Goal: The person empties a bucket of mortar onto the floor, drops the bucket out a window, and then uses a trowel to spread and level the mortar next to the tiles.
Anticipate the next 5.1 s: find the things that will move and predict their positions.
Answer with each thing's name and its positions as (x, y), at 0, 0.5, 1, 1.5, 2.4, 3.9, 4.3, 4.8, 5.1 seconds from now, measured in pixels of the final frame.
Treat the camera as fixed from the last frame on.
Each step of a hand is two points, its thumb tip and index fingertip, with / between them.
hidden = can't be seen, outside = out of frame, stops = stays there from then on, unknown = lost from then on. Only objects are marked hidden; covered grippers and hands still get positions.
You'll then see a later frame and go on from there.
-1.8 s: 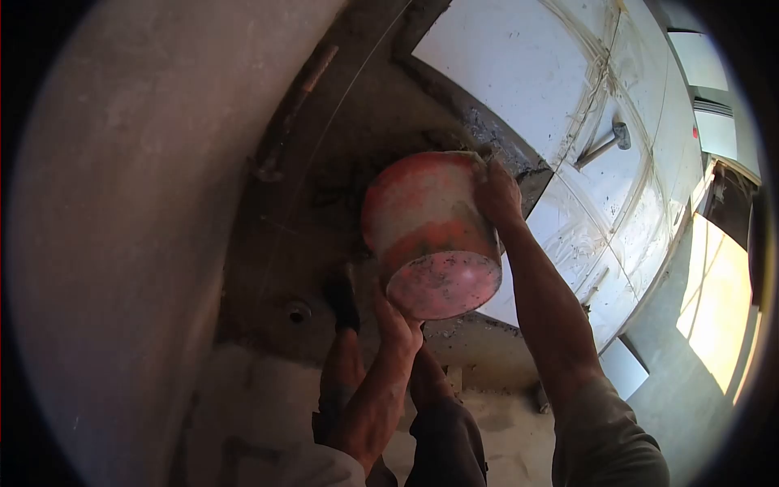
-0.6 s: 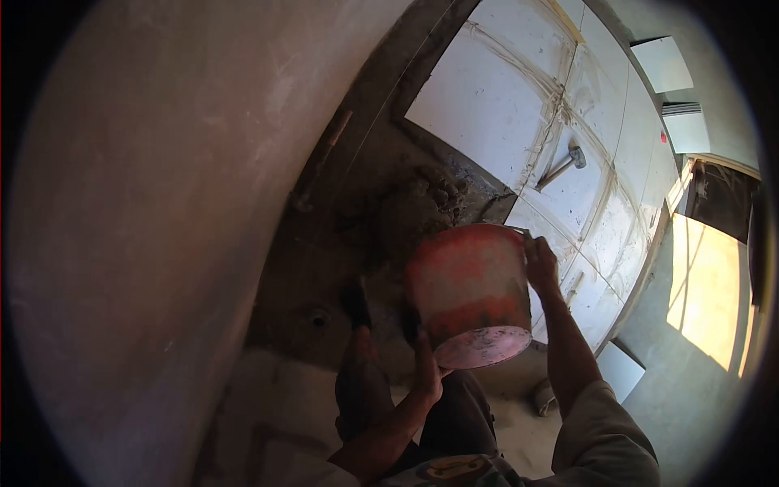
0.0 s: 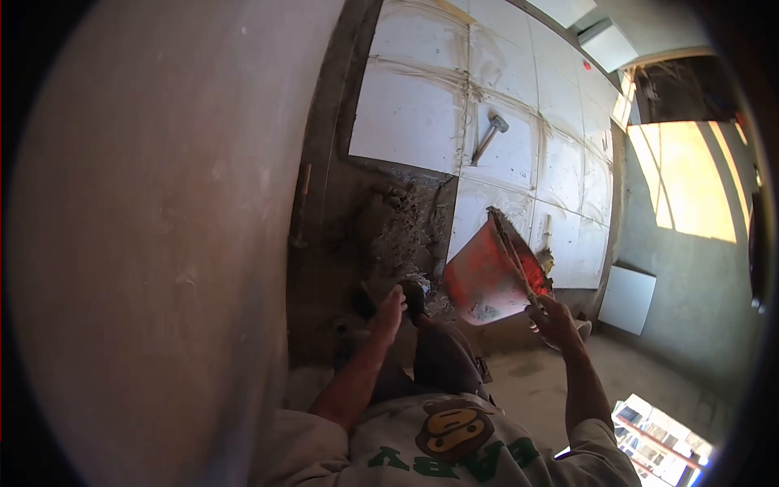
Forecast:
red plastic bucket: (495, 273) (539, 313) (521, 344) (496, 316) (493, 285) (524, 366) (540, 376) (561, 392) (577, 401)
left hand: (397, 286)/(400, 289) (305, 286)/(301, 285) (378, 312)/(370, 312) (358, 293)/(364, 282) (382, 271)/(401, 249) (463, 301)/(448, 306) (464, 302)/(448, 307) (468, 288)/(456, 292) (474, 281)/(460, 284)
right hand: (530, 307)/(534, 312) (550, 332)/(552, 335) (544, 338)/(539, 343) (640, 366)/(624, 375) (564, 311)/(551, 313) (532, 374)/(527, 375) (548, 383)/(541, 385) (578, 407)/(571, 410) (592, 414)/(585, 416)

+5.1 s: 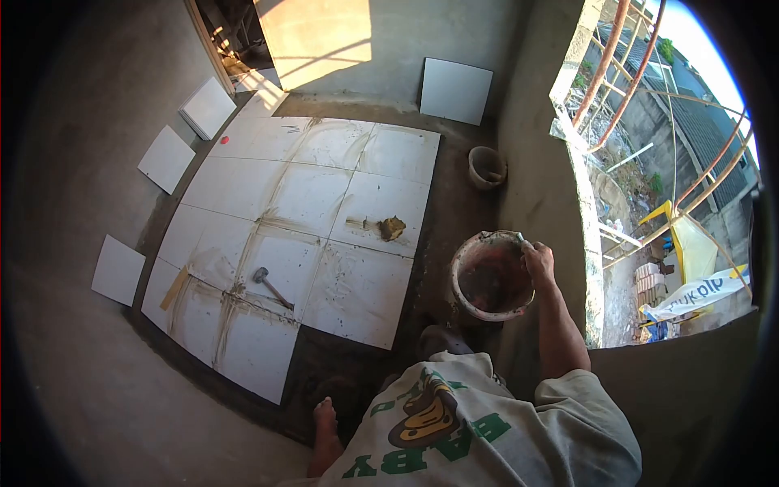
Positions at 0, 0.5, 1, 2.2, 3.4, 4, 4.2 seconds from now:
red plastic bucket: (493, 276) (483, 239) (484, 168) (467, 112) (619, 97) (636, 249) (620, 281)
left hand: (326, 397)/(331, 404) (348, 321)/(352, 331) (397, 198)/(394, 209) (406, 147)/(404, 159) (431, 127)/(426, 134) (484, 137)/(476, 141) (486, 140)/(478, 141)
right hand: (524, 243)/(524, 254) (508, 190)/(508, 200) (508, 116)/(505, 125) (467, 82)/(469, 88) (665, 54)/(667, 63) (665, 233)/(660, 236) (646, 278)/(641, 284)

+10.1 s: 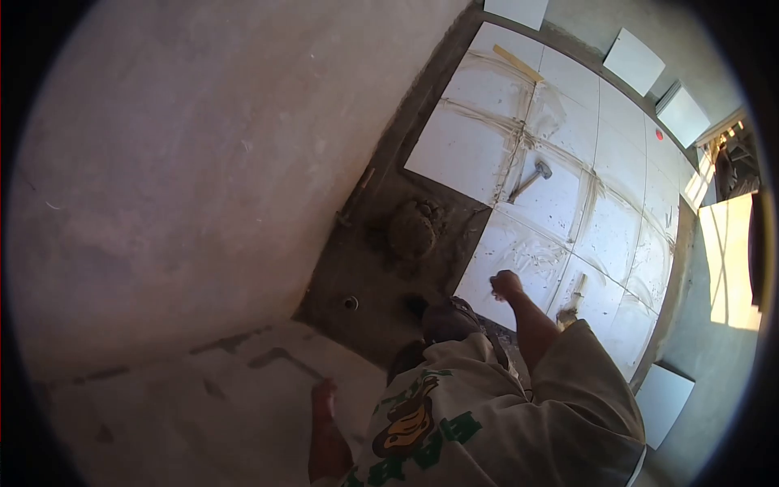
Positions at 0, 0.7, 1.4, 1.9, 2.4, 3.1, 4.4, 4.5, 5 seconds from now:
rectangular metal trowel: hidden (455, 389) (455, 389) (460, 389) (466, 373) (478, 240) (445, 300) stops
left hand: (330, 376)/(333, 379) (283, 238)/(280, 245) (384, 228)/(379, 224) (430, 210)/(430, 205) (382, 186)/(381, 180) (347, 236)/(345, 233) (348, 247)/(348, 245) stops
right hand: (492, 280)/(495, 290) (475, 357)/(473, 362) (422, 377)/(422, 382) (458, 391)/(464, 396) (470, 376)/(475, 382) (483, 240)/(483, 244) (450, 302)/(449, 306) stops

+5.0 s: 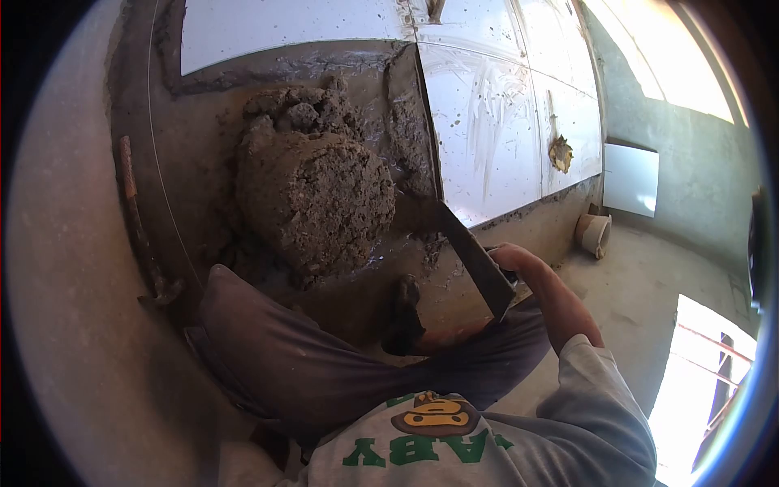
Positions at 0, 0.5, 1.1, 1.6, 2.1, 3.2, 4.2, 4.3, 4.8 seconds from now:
rectangular metal trowel: (480, 261) (483, 259) (475, 260) (486, 249) (454, 204) (381, 169) (393, 229) (393, 234) (398, 235)
right hand: (482, 257)/(484, 267) (486, 256)/(488, 265) (482, 256)/(483, 265) (493, 242)/(492, 249) (482, 218)/(488, 221) (372, 212)/(397, 203) (378, 235)/(415, 273) (357, 236)/(397, 278) (390, 241)/(422, 269)

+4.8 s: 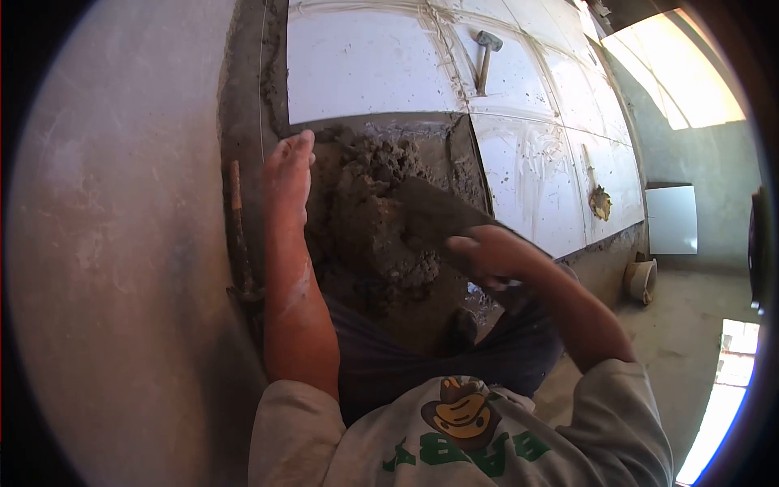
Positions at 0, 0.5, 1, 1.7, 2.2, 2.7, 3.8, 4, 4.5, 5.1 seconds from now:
rectangular metal trowel: (460, 234) (452, 223) (466, 229) (489, 164) (469, 176) (418, 130) (490, 200) (490, 202) (472, 213) (484, 250)
left hand: (308, 130)/(310, 141) (308, 133)/(307, 138) (333, 136)/(330, 142) (365, 147)/(359, 153) (361, 150)/(351, 156) (336, 164)/(324, 168) (363, 145)/(356, 149) (377, 146)/(369, 151) (383, 141)/(374, 146) (362, 136)/(359, 143)
right hand: (455, 241)/(477, 267) (444, 220)/(463, 243) (454, 220)/(464, 234) (467, 181)/(481, 177) (455, 191)/(469, 190) (427, 138)/(437, 140) (484, 197)/(491, 205) (474, 217)/(486, 216) (458, 224)/(472, 229) (499, 253)/(504, 265)

